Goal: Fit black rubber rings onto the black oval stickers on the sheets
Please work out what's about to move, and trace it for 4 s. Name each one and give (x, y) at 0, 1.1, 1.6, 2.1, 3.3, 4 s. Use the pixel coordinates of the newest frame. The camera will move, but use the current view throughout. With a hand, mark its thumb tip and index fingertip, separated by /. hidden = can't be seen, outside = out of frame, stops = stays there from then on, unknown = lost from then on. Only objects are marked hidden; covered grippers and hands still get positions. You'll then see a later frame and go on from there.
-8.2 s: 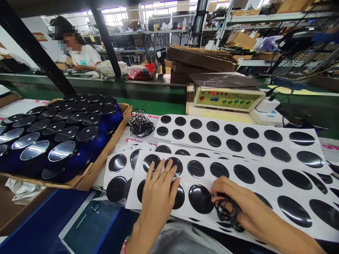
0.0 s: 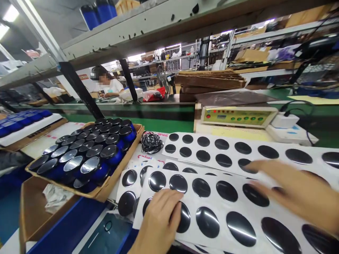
white sheet of black oval stickers: (238, 210) (238, 210) (238, 210) (231, 206) (222, 217) (235, 206)
small bunch of black rings: hidden hidden (206, 191) (182, 178) (218, 199) (212, 173)
left hand: (174, 204)/(181, 194) (170, 190)/(169, 176) (175, 195)/(177, 183) (161, 221)/(151, 201) unknown
right hand: (242, 190)/(236, 179) (185, 205)/(185, 213) (192, 178)/(194, 177) (174, 174)/(174, 174) (197, 176)/(194, 178) (197, 158)/(196, 164)

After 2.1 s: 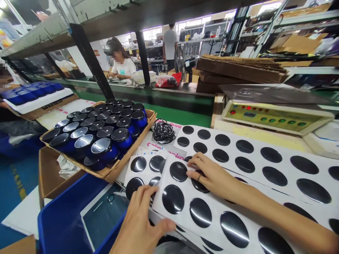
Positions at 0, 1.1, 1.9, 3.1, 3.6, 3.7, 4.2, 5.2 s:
white sheet of black oval stickers: (246, 214) (234, 221) (246, 212) (246, 219) stops
small bunch of black rings: (198, 176) (261, 219) (239, 179) hidden hidden (236, 196) (212, 215) (270, 211)
right hand: (189, 171)/(189, 170) (231, 184)/(225, 185) (222, 160)/(218, 164) (212, 187)/(209, 188) (224, 188)/(225, 196) (237, 194)/(242, 201) (212, 208)/(202, 205) (233, 195)/(255, 201)

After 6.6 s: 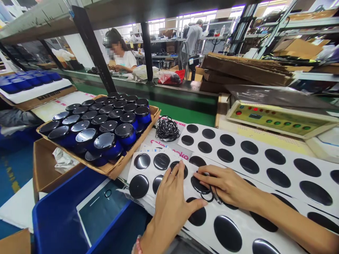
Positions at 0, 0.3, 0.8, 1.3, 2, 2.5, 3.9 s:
small bunch of black rings: (212, 190) (229, 197) (223, 197) (200, 189) (224, 131) (188, 197) (212, 142)
left hand: (203, 202)/(184, 161) (206, 205)/(186, 163) (200, 217)/(200, 214) (198, 215)/(202, 208) (194, 209)/(202, 202) (172, 171)/(184, 166) (167, 155)/(175, 152)
right hand: (208, 181)/(193, 178) (221, 194)/(222, 195) (207, 185)/(194, 175) (185, 177)/(185, 184) (214, 125)/(219, 125) (184, 194)/(179, 187) (203, 139)/(206, 144)

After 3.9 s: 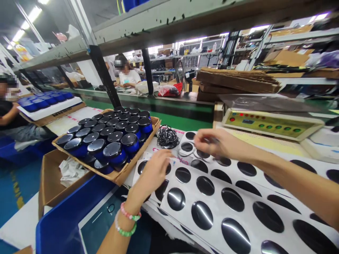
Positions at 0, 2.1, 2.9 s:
tangled pile of black rings: (167, 137) (172, 138) (37, 238)
left hand: (167, 160)/(174, 158) (170, 139)/(169, 129) (42, 237)/(31, 218)

